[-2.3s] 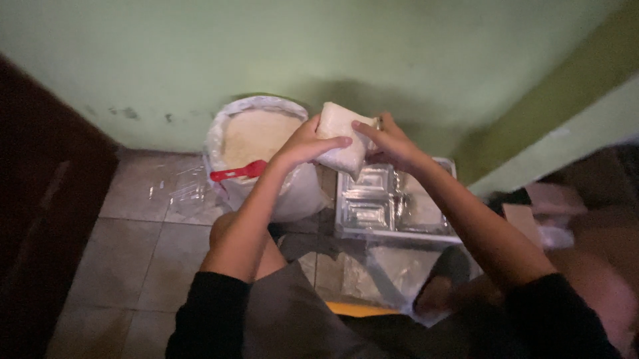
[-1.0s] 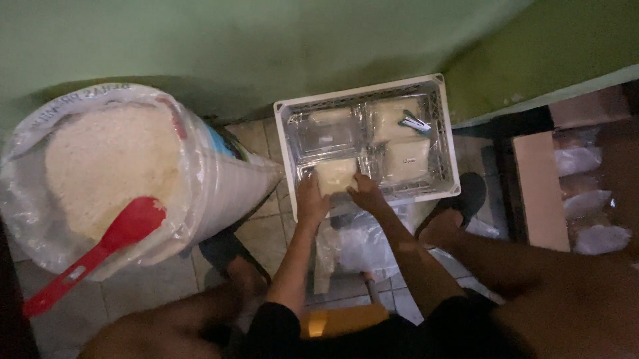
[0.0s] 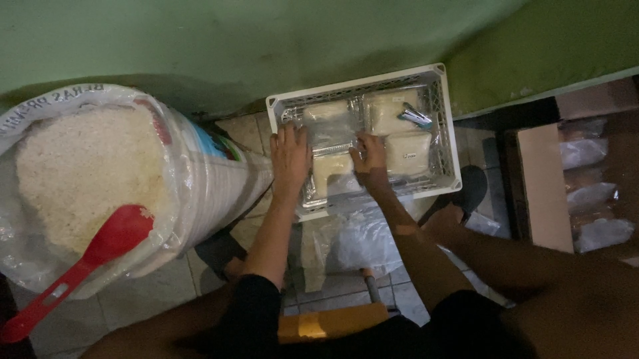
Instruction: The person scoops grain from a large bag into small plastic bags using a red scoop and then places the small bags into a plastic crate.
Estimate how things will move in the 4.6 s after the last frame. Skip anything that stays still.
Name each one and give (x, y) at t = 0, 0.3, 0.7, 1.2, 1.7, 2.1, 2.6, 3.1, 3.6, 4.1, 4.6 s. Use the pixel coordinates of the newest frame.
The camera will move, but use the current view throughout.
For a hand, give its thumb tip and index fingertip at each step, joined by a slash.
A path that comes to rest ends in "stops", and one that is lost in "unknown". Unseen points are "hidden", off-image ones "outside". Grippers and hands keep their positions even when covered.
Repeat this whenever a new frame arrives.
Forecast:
small filled bag of rice: (332, 172) (332, 172) (332, 172) (332, 172) (338, 177) (337, 177) (337, 141) (330, 183) (318, 192) (328, 153) (331, 145)
clear plastic clamshell container: (330, 172) (332, 172) (329, 171) (333, 172) (335, 178) (334, 175) (328, 115) (325, 154) (314, 166) (326, 148) (327, 144)
left hand: (307, 145)/(305, 128) (319, 160)/(321, 149) (329, 191)/(331, 176) (332, 188)/(324, 158) (336, 193)/(324, 172) (336, 189)/(325, 172) (348, 148)/(325, 132) (363, 217)/(321, 178) (337, 216)/(306, 180) (348, 160)/(304, 165) (342, 158)/(314, 154)
right hand: (350, 150)/(355, 134) (361, 147)/(358, 140) (361, 175)/(362, 176) (344, 184)/(351, 173) (352, 174)/(358, 171) (361, 158)/(359, 163) (381, 124)/(387, 92) (383, 165)/(379, 166) (366, 198)/(369, 207) (387, 129)/(390, 130) (407, 123)/(412, 114)

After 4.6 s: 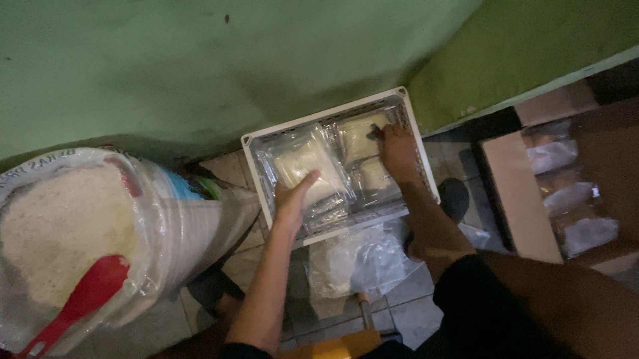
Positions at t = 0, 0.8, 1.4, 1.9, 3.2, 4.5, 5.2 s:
small filled bag of rice: (308, 171) (251, 237) (277, 232) (276, 235) (359, 135) stops
clear plastic clamshell container: (307, 170) (260, 212) (283, 219) (280, 224) (357, 135) stops
small teal stapler: (377, 133) (344, 245) (336, 268) (353, 241) (392, 170) (386, 177) (386, 177)
thin translucent plastic bag: (354, 261) (354, 261) (354, 261) (354, 261) (354, 261) (357, 255) (320, 256)
left hand: (317, 182)/(293, 181) (282, 280)/(242, 227) (296, 274)/(255, 224) (296, 273)/(264, 232) (340, 184)/(335, 176) (336, 256)/(337, 257) (304, 211)/(306, 201)
right hand: (381, 142)/(385, 133) (344, 245)/(329, 240) (313, 284)/(321, 266) (337, 236)/(342, 233) (384, 174)/(393, 157) (397, 240)/(398, 244) (320, 247)/(327, 217)

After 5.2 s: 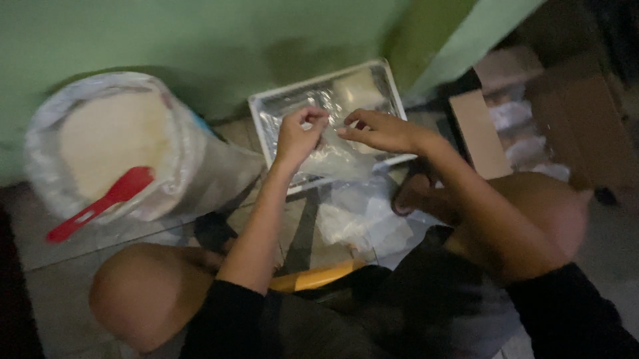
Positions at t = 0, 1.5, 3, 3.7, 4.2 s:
thin translucent plastic bag: (336, 155) (215, 147) (108, 167) (75, 170) (11, 170)
red plastic scoop: (104, 203) (104, 203) (104, 203) (104, 203) (119, 176)
left hand: (327, 123)/(330, 115) (211, 189)/(202, 168) (86, 190)/(59, 182) (60, 191)/(51, 172) (12, 198)/outside
right hand: (339, 130)/(345, 127) (220, 161)/(222, 144) (128, 158)/(106, 140) (85, 163)/(54, 133) (119, 184)/(110, 176)

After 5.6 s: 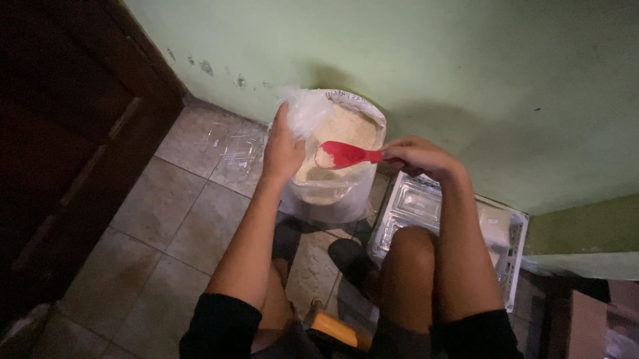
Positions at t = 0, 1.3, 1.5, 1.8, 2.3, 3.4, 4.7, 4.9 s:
thin translucent plastic bag: (306, 113) (307, 115) (315, 115) (307, 123) (308, 135) (312, 142) (299, 122) (309, 121)
red plastic scoop: (350, 155) (317, 134) (321, 132) (322, 133) (332, 130) (350, 106) (368, 144) (371, 148)
left hand: (299, 141)/(286, 105) (299, 135)/(292, 109) (301, 130)/(299, 108) (292, 135)/(291, 120) (301, 139)/(304, 146) (301, 138)/(296, 138) (293, 133)/(289, 128) (304, 133)/(296, 122)
right hand: (381, 154)/(383, 163) (335, 147)/(331, 142) (346, 140)/(342, 138) (350, 139)/(352, 141) (370, 133)/(364, 131) (379, 121)/(367, 111) (390, 148)/(392, 157) (397, 148)/(405, 156)

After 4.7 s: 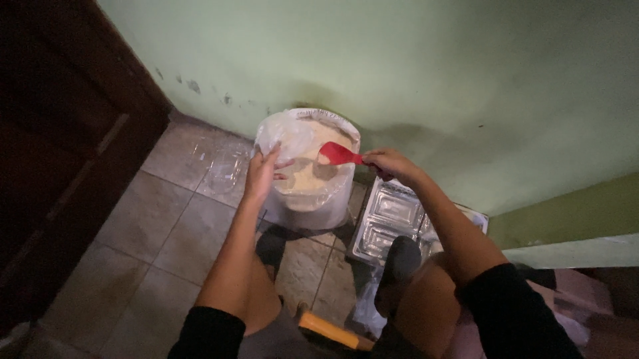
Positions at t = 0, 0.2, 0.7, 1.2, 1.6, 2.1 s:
thin translucent plastic bag: (285, 138) (293, 136) (313, 146) (307, 145) (295, 138) (285, 134)
red plastic scoop: (345, 157) (348, 159) (342, 151) (323, 141) (324, 125) (336, 157)
left hand: (280, 147)/(276, 143) (289, 147)/(282, 138) (307, 160)/(303, 158) (313, 143)/(315, 160) (279, 137)/(295, 149) (277, 141)/(279, 152)
right hand: (364, 160)/(367, 167) (370, 160)/(376, 167) (366, 153)/(370, 162) (349, 152)/(342, 150) (359, 142)/(352, 137) (354, 162)/(351, 162)

